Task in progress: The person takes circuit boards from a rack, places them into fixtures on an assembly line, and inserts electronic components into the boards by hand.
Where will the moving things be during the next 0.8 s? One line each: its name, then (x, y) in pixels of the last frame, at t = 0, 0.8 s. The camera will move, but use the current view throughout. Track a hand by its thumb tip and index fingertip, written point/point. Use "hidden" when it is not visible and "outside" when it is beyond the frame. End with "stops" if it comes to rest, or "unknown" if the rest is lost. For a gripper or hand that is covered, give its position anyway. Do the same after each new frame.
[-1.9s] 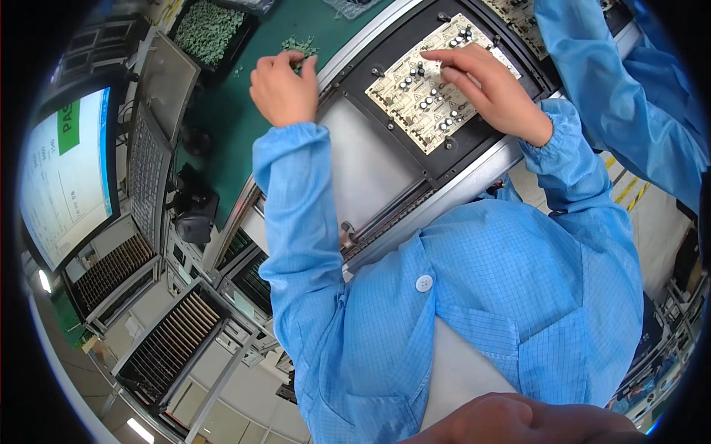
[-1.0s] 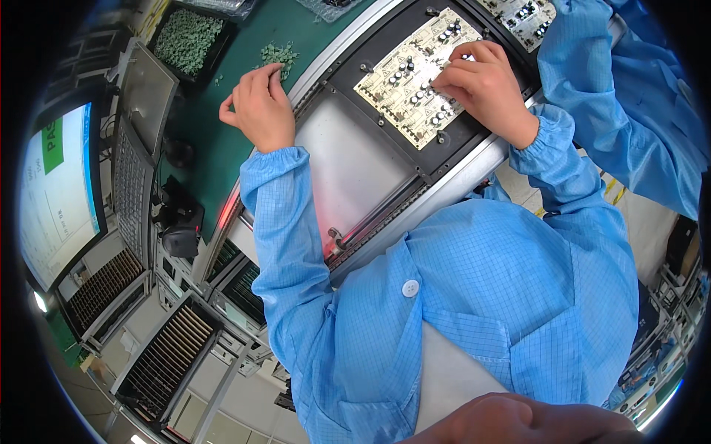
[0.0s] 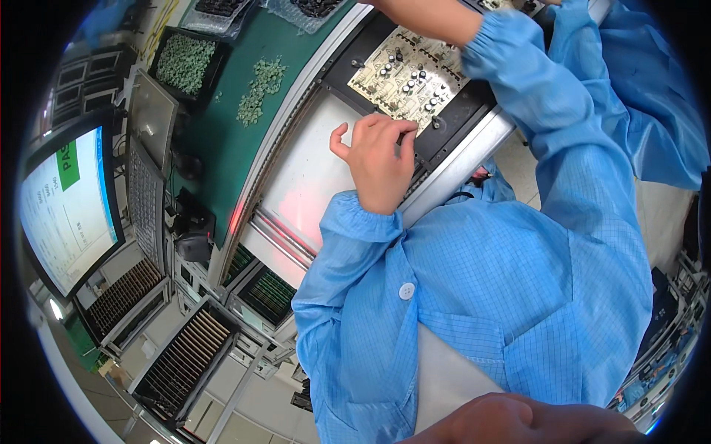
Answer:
right hand: (367, 2)/outside (456, 88)/(456, 80)

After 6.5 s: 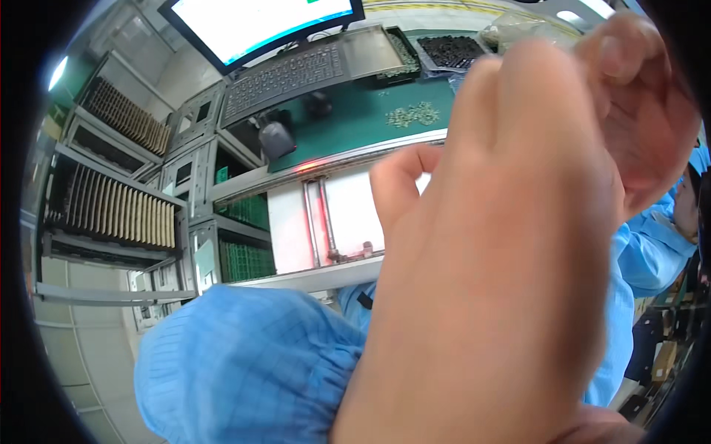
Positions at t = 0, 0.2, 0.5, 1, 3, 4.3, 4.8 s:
right hand: (582, 155)/(621, 111) (566, 202)/(634, 132) (462, 182)/(448, 166) (393, 222)/(379, 216) (600, 149)/(619, 125) unknown

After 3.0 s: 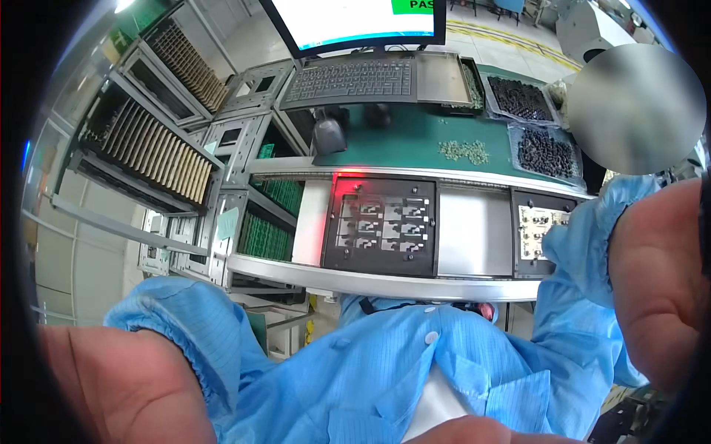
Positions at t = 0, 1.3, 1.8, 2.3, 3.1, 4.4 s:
stack of black fixtures: outside outside outside outside outside (249, 442)

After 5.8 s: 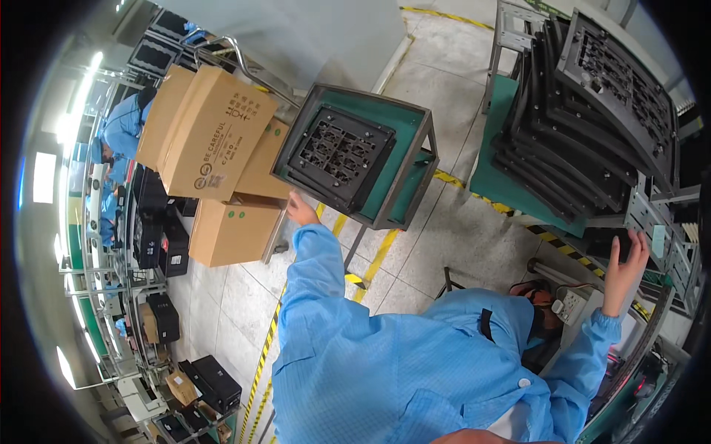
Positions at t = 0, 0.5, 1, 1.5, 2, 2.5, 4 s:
black fixture tray: (338, 153) (338, 153) (338, 153) (338, 153) (308, 242) (279, 261) (562, 31)
metal cart with green shelves: (355, 158) (342, 186) (331, 212) (329, 230) (331, 245) (331, 245) hidden
left hand: (299, 190)/(290, 198) (270, 214)/(268, 214) (277, 213)/(261, 222) (266, 232)/(267, 247) (268, 246)/(273, 252) (239, 255)/(208, 258) unknown
right hand: (622, 240)/(634, 230) (620, 288)/(646, 273) (617, 294)/(644, 277) (618, 292)/(644, 275) (620, 289)/(646, 273) (612, 279)/(640, 263) unknown

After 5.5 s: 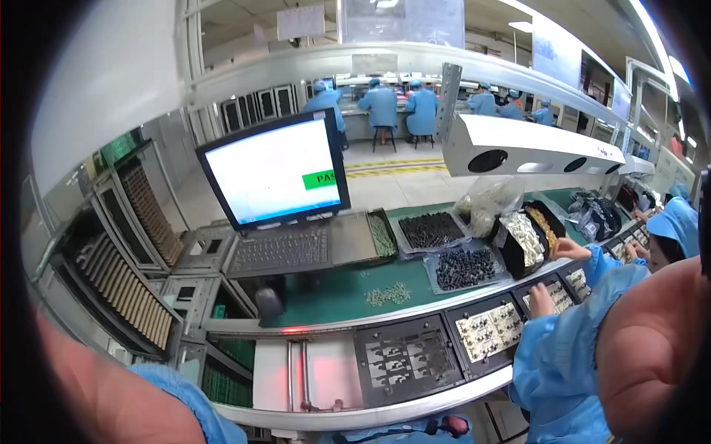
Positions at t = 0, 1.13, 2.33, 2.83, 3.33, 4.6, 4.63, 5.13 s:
cream circuit board panel: hidden hidden (269, 301) (322, 340) (306, 331) (381, 359) (378, 359) (368, 359)
black board fixture: (407, 360) (399, 350) (327, 365) (327, 365) (327, 365) (366, 363) (366, 363) (373, 364)
right hand: (539, 236)/(540, 233) (408, 395)/(401, 383) (314, 333)/(307, 311) (368, 325)/(362, 312) (336, 316)/(331, 309) (418, 344)/(417, 331) (416, 345)/(415, 331) (409, 347)/(411, 333)

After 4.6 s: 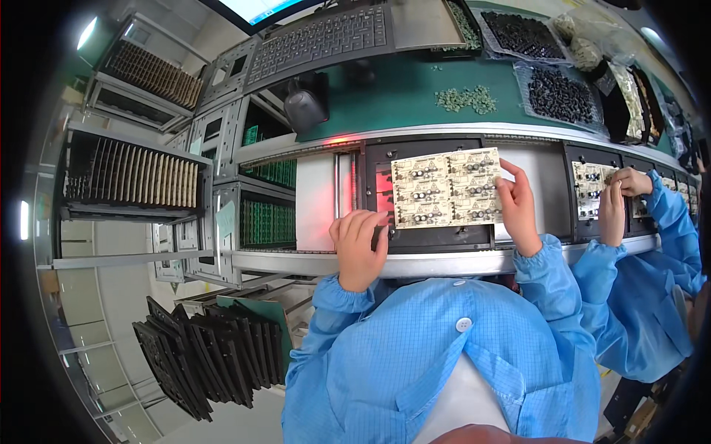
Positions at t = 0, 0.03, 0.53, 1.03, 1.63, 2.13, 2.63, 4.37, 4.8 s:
left hand: (383, 231)/(383, 214) (383, 231)/(383, 214) (396, 241)/(392, 217) (400, 224)/(405, 212) (386, 191)/(387, 168) (402, 163)/(404, 159) (450, 113)/(440, 93) (436, 101)/(432, 96) (424, 95)/(420, 91)
right hand: (494, 180)/(494, 161) (491, 179)/(492, 161) (483, 181)/(487, 162) (468, 231)/(472, 227) (494, 192)/(496, 185) (485, 163)/(480, 149) (480, 165)/(477, 155) (459, 181)/(462, 177) (465, 168)/(468, 163)

